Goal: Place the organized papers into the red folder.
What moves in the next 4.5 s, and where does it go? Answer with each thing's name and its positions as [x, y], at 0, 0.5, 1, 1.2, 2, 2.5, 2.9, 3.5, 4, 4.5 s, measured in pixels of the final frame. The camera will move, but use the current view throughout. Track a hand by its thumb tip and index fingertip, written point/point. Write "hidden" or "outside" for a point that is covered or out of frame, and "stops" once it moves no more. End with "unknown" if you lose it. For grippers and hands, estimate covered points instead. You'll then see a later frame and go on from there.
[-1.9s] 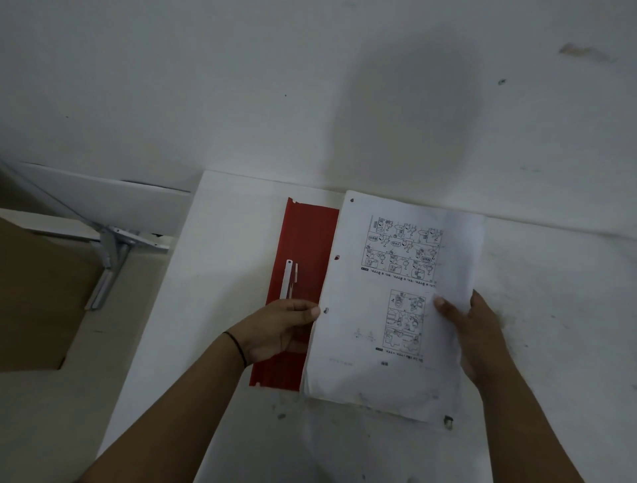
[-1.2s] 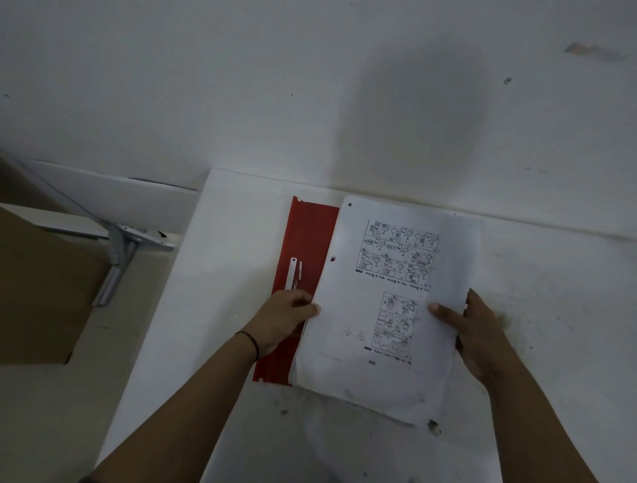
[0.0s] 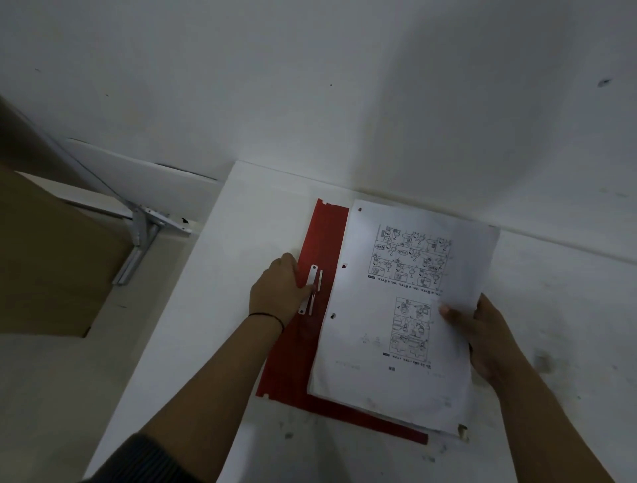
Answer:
stack of printed papers: [403, 314] [402, 305] [400, 317] [400, 320] [388, 310] [381, 309] [382, 310] [387, 301] [390, 290] [383, 289]
white plastic fastener strap: [309, 290] [290, 275] hidden hidden hidden hidden [256, 281] stops
left hand: [316, 283]/[296, 273] [287, 283]/[282, 279] [301, 278]/[310, 268] [312, 289]/[325, 277] [318, 265]/[323, 259] [317, 266]/[322, 261] [301, 280]/[311, 272] [309, 301]/[312, 301] [308, 302]/[314, 299] [309, 303]/[314, 295]
right hand: [441, 308]/[441, 284] [438, 304]/[438, 277] [436, 317]/[434, 289] [433, 317]/[433, 290] [422, 301]/[423, 278] [418, 300]/[418, 278] [415, 305]/[413, 282] [416, 296]/[414, 273] [416, 288]/[412, 264] [412, 280]/[412, 257]

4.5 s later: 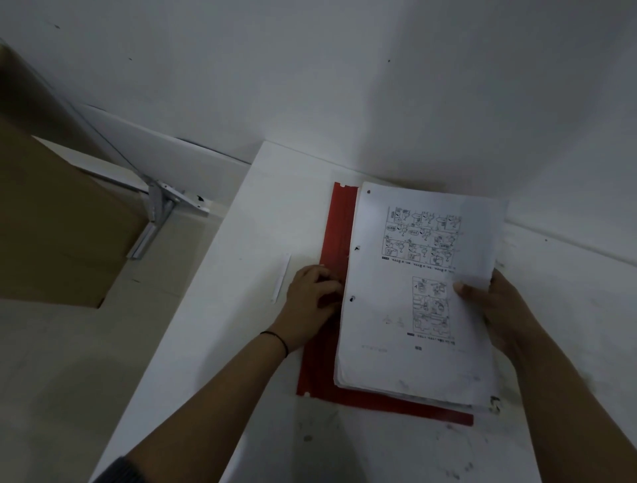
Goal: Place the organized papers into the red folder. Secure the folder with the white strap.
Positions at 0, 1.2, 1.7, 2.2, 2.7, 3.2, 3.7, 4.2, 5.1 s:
stack of printed papers: [420, 295] [419, 292] [418, 292] [410, 294] [406, 295] [401, 295] stops
white plastic fastener strap: [282, 278] [282, 278] [282, 278] [282, 278] [282, 278] [282, 278] hidden hidden [338, 286]
left hand: [335, 302]/[341, 293] [355, 298]/[342, 313] [346, 306]/[345, 294] [341, 260]/[341, 260] [332, 267]/[338, 269] [327, 272]/[336, 267] [302, 282]/[306, 267] [294, 277]/[274, 254] [339, 272]/[340, 265]
right hand: [458, 289]/[452, 262] [453, 281]/[457, 256] [453, 281]/[456, 257] [445, 281]/[446, 260] [440, 283]/[442, 263] [430, 282]/[464, 254] [359, 271]/[349, 251] [349, 271]/[341, 258] [343, 258]/[338, 252]

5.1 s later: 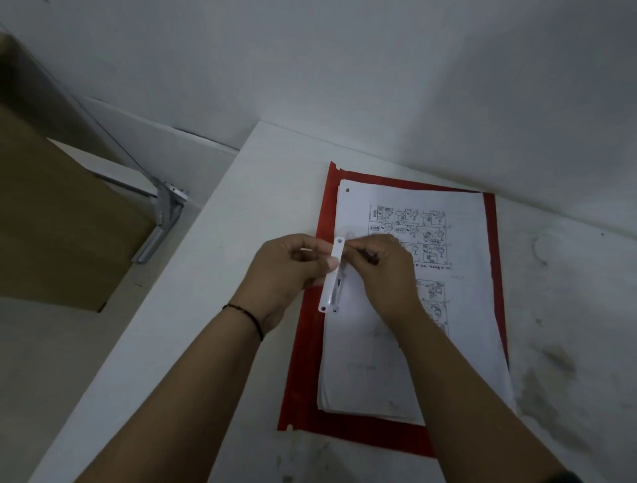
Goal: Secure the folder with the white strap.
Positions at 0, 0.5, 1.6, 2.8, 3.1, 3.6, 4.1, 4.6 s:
white plastic fastener strap: [331, 275] [337, 272] [347, 269] [348, 261] [347, 260] [347, 261] [345, 262] [342, 266]
left hand: [334, 260]/[336, 251] [340, 260]/[341, 251] [344, 253]/[342, 251] [340, 291]/[342, 290] [342, 289]/[343, 290] [340, 288]/[340, 288] [336, 279]/[336, 281] [332, 280]/[338, 265]
right hand: [342, 247]/[338, 240] [346, 246]/[339, 241] [344, 274]/[340, 269] [345, 264]/[346, 257] [344, 263]/[344, 257] [344, 262]/[344, 256] [341, 265]/[345, 256] [344, 271]/[351, 255]

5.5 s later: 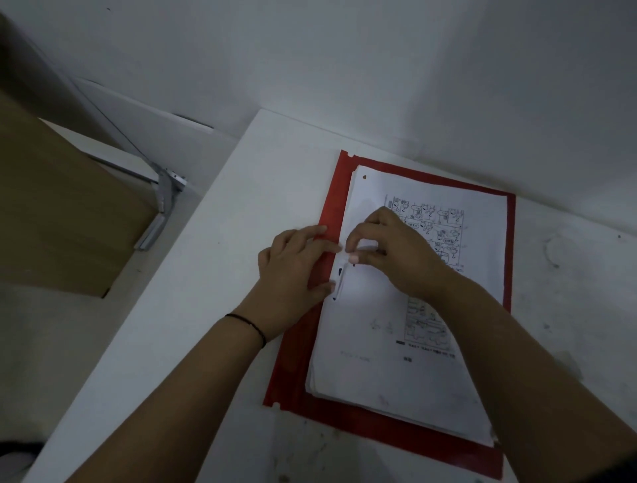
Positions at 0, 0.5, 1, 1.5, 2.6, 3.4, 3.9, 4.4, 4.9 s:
left hand: [332, 281]/[339, 245] [333, 287]/[338, 248] [332, 288]/[336, 257] [332, 287]/[336, 259] [331, 290]/[329, 271] [331, 287]/[337, 251] [334, 286]/[338, 252] [331, 277]/[343, 249] [333, 278]/[344, 248]
right hand: [346, 255]/[344, 251] [341, 243]/[356, 246] [340, 256]/[349, 243] [340, 253]/[349, 245] [343, 252]/[346, 240] [349, 248]/[340, 243] [348, 282]/[343, 280] [343, 275]/[337, 298] [340, 284]/[352, 299]

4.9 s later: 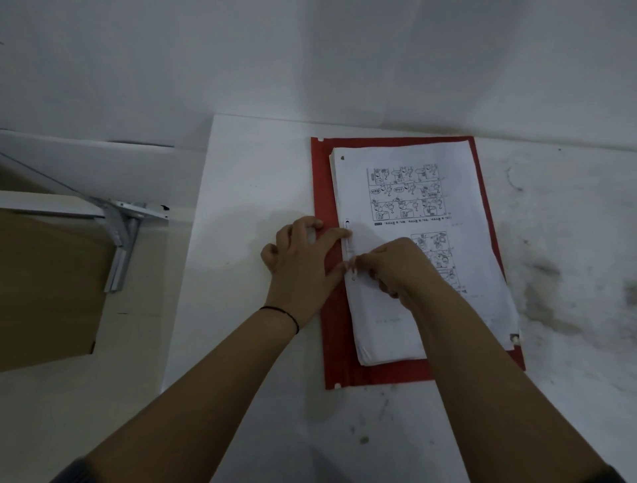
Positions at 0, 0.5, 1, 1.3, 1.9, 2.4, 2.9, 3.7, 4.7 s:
white plastic fastener strap: [349, 250] [350, 249] [351, 248] [352, 249] [355, 249] [356, 250] [355, 251] [360, 255] [384, 260]
left hand: [347, 260]/[347, 230] [353, 257]/[348, 230] [352, 254]/[349, 236] [345, 260]/[345, 246] [345, 258]/[349, 241] [340, 260]/[349, 245] [346, 261]/[350, 247] [343, 264]/[346, 241] [350, 274]/[350, 245]
right hand: [352, 263]/[370, 273] [350, 258]/[368, 267] [358, 249]/[365, 259] [348, 254]/[369, 264] [353, 250]/[370, 254] [351, 269]/[355, 261] [355, 276]/[354, 260] [349, 267]/[349, 241] [361, 264]/[358, 238]

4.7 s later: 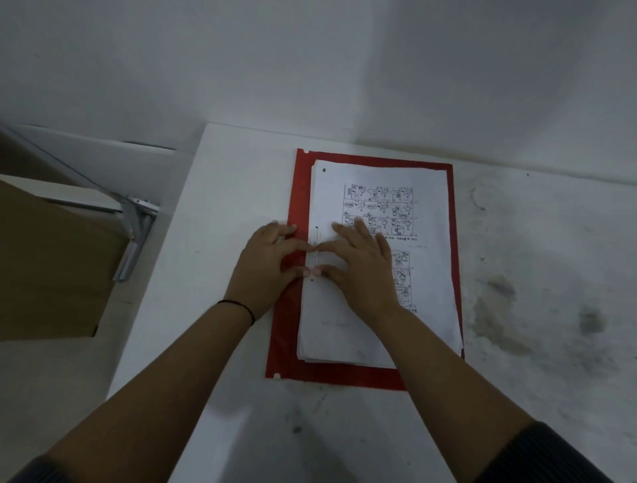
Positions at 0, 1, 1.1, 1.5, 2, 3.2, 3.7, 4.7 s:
stack of printed papers: [380, 261] [380, 261] [380, 261] [380, 261] [380, 261] [387, 271] [360, 276] [365, 305]
red folder with clear cover: [370, 268] [370, 268] [370, 268] [386, 273] [376, 271] [364, 276] [344, 281] [358, 266]
white plastic fastener strap: [314, 255] [292, 256] [292, 256] [292, 256] [292, 256] hidden hidden hidden
left hand: [307, 273]/[310, 247] [199, 257]/[185, 227] [196, 268]/[167, 226] [187, 266]/[164, 228] [262, 230]/[283, 206] [320, 281]/[326, 243] [288, 287]/[298, 251] [293, 359]/[304, 320]
right hand: [315, 264]/[318, 241] [318, 267]/[327, 241] [290, 263]/[299, 237] [257, 239]/[264, 216] [280, 188]/[270, 204] [442, 279]/[462, 232] [394, 290]/[404, 254] [417, 386]/[434, 343]

